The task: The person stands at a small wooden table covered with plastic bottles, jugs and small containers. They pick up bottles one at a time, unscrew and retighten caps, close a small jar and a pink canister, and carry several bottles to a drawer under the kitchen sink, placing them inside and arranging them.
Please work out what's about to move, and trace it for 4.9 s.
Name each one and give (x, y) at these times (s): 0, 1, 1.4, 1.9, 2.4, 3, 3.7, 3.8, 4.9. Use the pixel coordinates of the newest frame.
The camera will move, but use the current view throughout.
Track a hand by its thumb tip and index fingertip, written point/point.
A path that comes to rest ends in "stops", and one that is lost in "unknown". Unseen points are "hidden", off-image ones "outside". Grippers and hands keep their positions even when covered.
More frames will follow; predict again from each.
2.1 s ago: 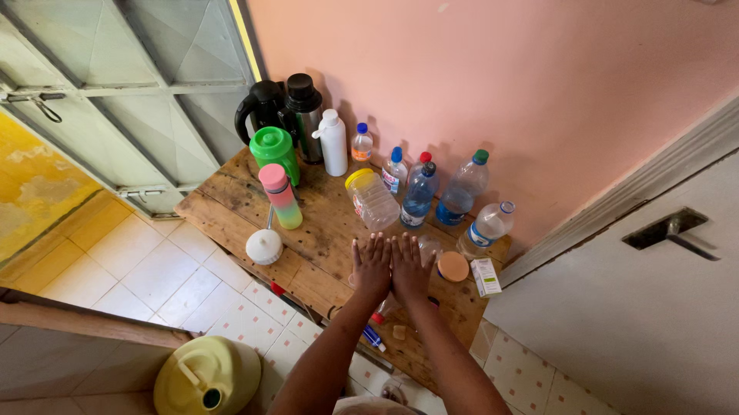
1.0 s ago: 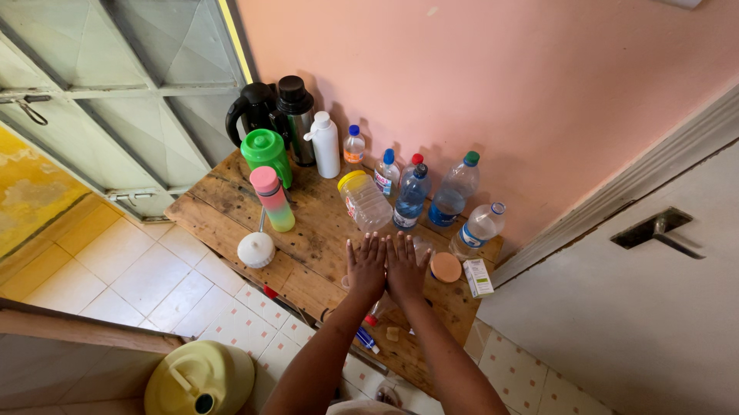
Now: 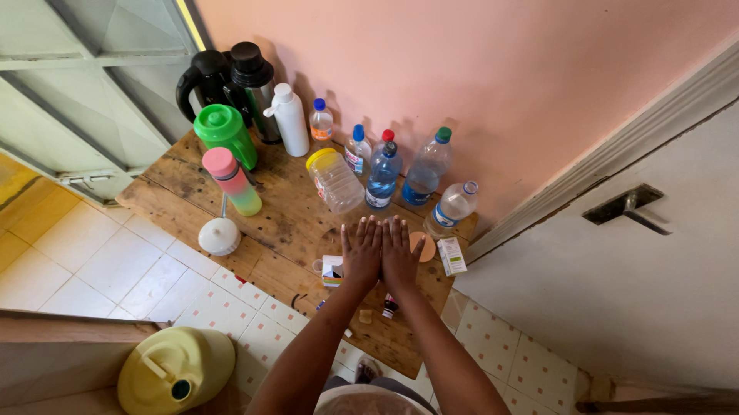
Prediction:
large clear bottle with dark blue label: (426, 171) (426, 171) (426, 171) (426, 171) (426, 171) (426, 171) (421, 156) (421, 155) (407, 148)
dark blue bottle cap: hidden hidden hidden hidden hidden (428, 162) (433, 152) (432, 144) (429, 125)
clear soda bottle with red label and cap: (373, 286) (373, 286) (373, 286) (373, 286) (362, 243) (345, 217) stops
left hand: (377, 253)/(378, 223) (390, 234)/(401, 201) (373, 219)/(388, 198) (339, 234)/(343, 216) (352, 226)/(360, 212) (408, 220)/(417, 205) (439, 177)/(422, 147) (438, 173)/(424, 144) (417, 164)/(399, 131)
right hand: (384, 246)/(387, 220) (412, 201)/(413, 178) (388, 255)/(397, 252) (422, 237)/(423, 230) (412, 256)/(411, 245) (456, 205)/(466, 197) (443, 185)/(447, 185) (443, 178)/(446, 176) (423, 162)/(432, 163)

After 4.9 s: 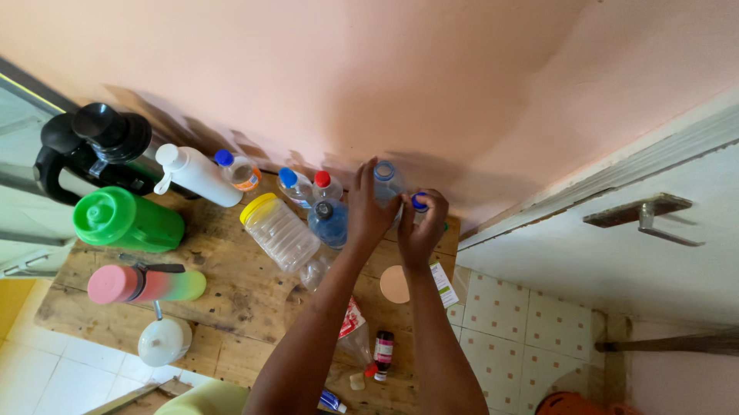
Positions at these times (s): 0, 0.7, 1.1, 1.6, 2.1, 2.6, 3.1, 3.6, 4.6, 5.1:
large clear bottle with dark blue label: (387, 187) (365, 187) (365, 187) (365, 187) (365, 187) (365, 187) (365, 187) (359, 187) (390, 191) (389, 189)
green bottle cap: hidden hidden hidden hidden (462, 199) (440, 198) stops
dark blue bottle cap: (419, 202) (396, 190) (396, 190) (396, 190) (385, 199) (375, 206) (368, 212) (368, 166) (401, 167) (402, 167)
clear bottle with blue and white label: hidden (425, 216) (433, 214) (391, 179) stops
left hand: (401, 195)/(373, 158) (397, 199)/(370, 168) (453, 238)/(433, 187) (399, 260)/(394, 233) (399, 248)/(402, 226) (398, 248)/(395, 244) (378, 233)/(369, 212) (374, 192)/(354, 162) (401, 188)/(397, 160) (401, 190)/(395, 155)
right hand: (408, 197)/(421, 198) (439, 212)/(461, 196) (455, 226)/(457, 218) (448, 226)/(450, 217) (455, 215)/(471, 197) (431, 214)/(446, 194) (434, 203)/(448, 188) (368, 179)/(372, 157) (397, 171)/(404, 155) (388, 171)/(403, 152)

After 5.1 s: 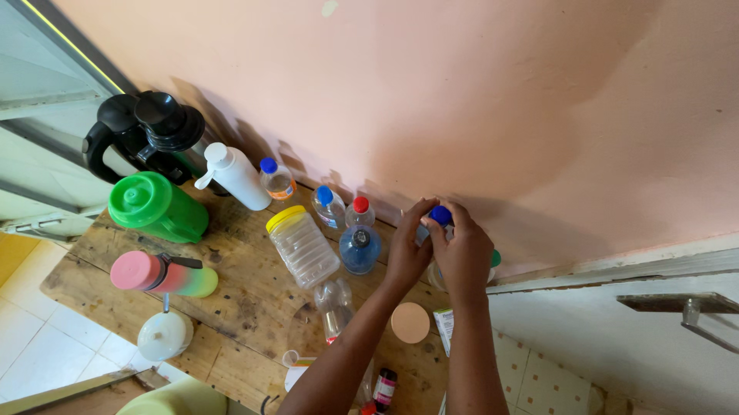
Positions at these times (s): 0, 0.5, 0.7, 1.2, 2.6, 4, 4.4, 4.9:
large clear bottle with dark blue label: (423, 233) (423, 233) (421, 234) (422, 233) (381, 294) stops
dark blue bottle cap: (440, 216) (439, 217) (437, 221) (438, 218) (371, 324) stops
clear soda bottle with red label and cap: (336, 317) (336, 317) (336, 317) (336, 317) (336, 317) (312, 354) (343, 347) (344, 322)
clear jar with yellow lid: (303, 247) (303, 247) (303, 247) (303, 247) (303, 247) (314, 254) (312, 266) (324, 279)
blue-tinted bottle with dark cap: (359, 248) (359, 248) (359, 248) (359, 248) (343, 274) (302, 283) stops
small clear bottle with light blue cap: (329, 207) (329, 207) (329, 207) (329, 207) (310, 228) (228, 263) stops
left hand: (435, 236)/(433, 201) (436, 236)/(434, 205) (436, 237)/(435, 208) (436, 237)/(437, 206) (336, 234)/(307, 201) (326, 253)/(305, 243) (314, 271)/(281, 263) (323, 262)/(292, 266)
right hand: (425, 219)/(443, 201) (437, 227)/(439, 202) (436, 228)/(437, 208) (430, 223)/(442, 208) (335, 284)/(370, 263) (334, 343)/(376, 302) (375, 302)/(394, 296) (384, 303)/(365, 303)

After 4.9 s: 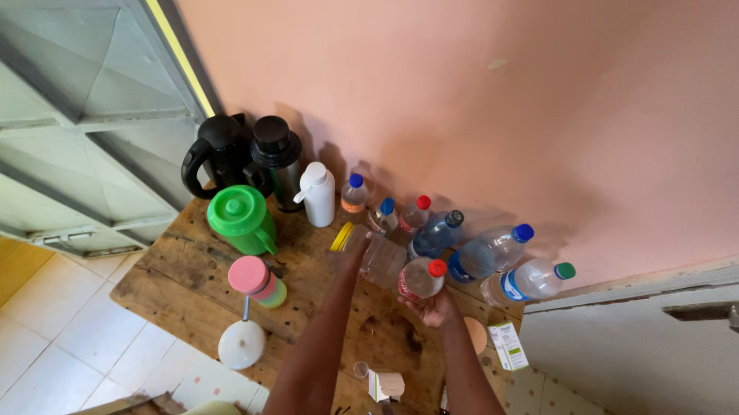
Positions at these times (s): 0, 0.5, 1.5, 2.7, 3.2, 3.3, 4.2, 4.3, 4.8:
clear soda bottle with red label and cap: (420, 280) (427, 273) (414, 266) (395, 237) stops
clear jar with yellow lid: (372, 255) (370, 248) (358, 249) (352, 242) stops
pink and green gradient bottle: (257, 281) (257, 281) (257, 281) (257, 281) (249, 279) (252, 280) (300, 220) stops
small white lidded sugar bowl: (241, 345) (241, 345) (241, 345) (241, 345) (266, 326) (274, 322) (324, 296) stops
metal spoon: (246, 309) (246, 309) (246, 309) (246, 309) (263, 297) (269, 294) (317, 255) (322, 251) (337, 258)
left hand: (369, 238)/(332, 249) (371, 240)/(345, 244) (356, 255)/(350, 249) (349, 311)/(336, 295) (296, 331)/(256, 308) (301, 327)/(264, 306) (354, 302)/(316, 281) (351, 302)/(317, 279) (349, 304)/(322, 277)
right hand: (430, 273)/(410, 276) (453, 276)/(420, 271) (397, 283)/(419, 261) (378, 294)/(395, 279) (271, 295)/(289, 261) (276, 293)/(293, 262) (319, 243)/(343, 224) (322, 256)/(346, 235) (337, 270)/(333, 273)

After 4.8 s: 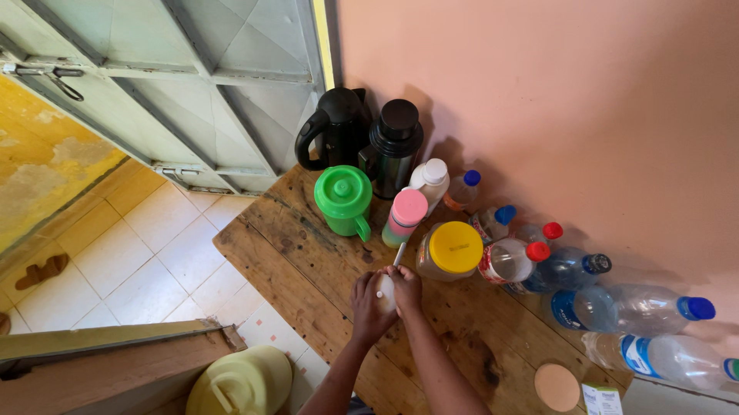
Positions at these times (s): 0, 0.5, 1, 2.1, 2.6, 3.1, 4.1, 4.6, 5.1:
small white lidded sugar bowl: (386, 294) (385, 291) (385, 290) (380, 289) (386, 286) (385, 281) (383, 255) (345, 254) (345, 254)
metal spoon: (400, 256) (400, 254) (397, 270) (412, 265) (397, 267) (406, 255) (409, 267) (380, 264) outside
left hand: (401, 305)/(379, 271) (399, 307)/(380, 271) (396, 304)/(373, 265) (395, 300)/(372, 262) (399, 299)/(378, 262) (403, 298)/(379, 261) (384, 265)/(373, 245) (370, 278)/(348, 262) outside
right hand: (390, 266)/(385, 268) (393, 263)/(388, 264) (398, 269)/(395, 265) (406, 262)/(404, 260) (399, 262)/(398, 261) (413, 253)/(410, 252) (422, 266)/(415, 262) (412, 268)/(404, 264) outside

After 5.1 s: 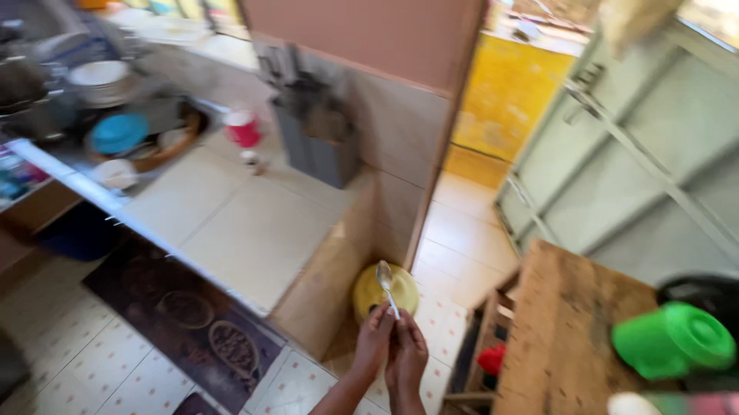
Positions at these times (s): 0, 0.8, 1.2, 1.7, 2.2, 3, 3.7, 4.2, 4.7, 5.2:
metal spoon: (389, 290) (93, 238) (126, 166) (143, 138) (143, 138) (143, 138) hidden hidden hidden hidden
pink canister with white lid: (242, 128) (242, 128) (242, 128) (242, 128) (242, 128) (241, 173) (423, 365) (518, 383) outside outside
small dark bottle with white cap: (252, 163) (252, 163) (252, 163) (252, 163) (252, 163) (261, 201) (422, 410) outside outside outside
left hand: (389, 313)/(396, 305) (116, 252)/(128, 247) (125, 189)/(125, 185) (164, 165)/(163, 161) (216, 158)/(217, 152) (235, 189)/(236, 183) (403, 366)/(411, 358) (498, 374)/(501, 364) outside outside
right hand: (405, 320)/(402, 309) (130, 264)/(127, 263) (145, 185)/(146, 188) (173, 163)/(172, 171) (221, 165)/(227, 169) (256, 200)/(267, 194) (416, 398)/(437, 407) outside outside outside

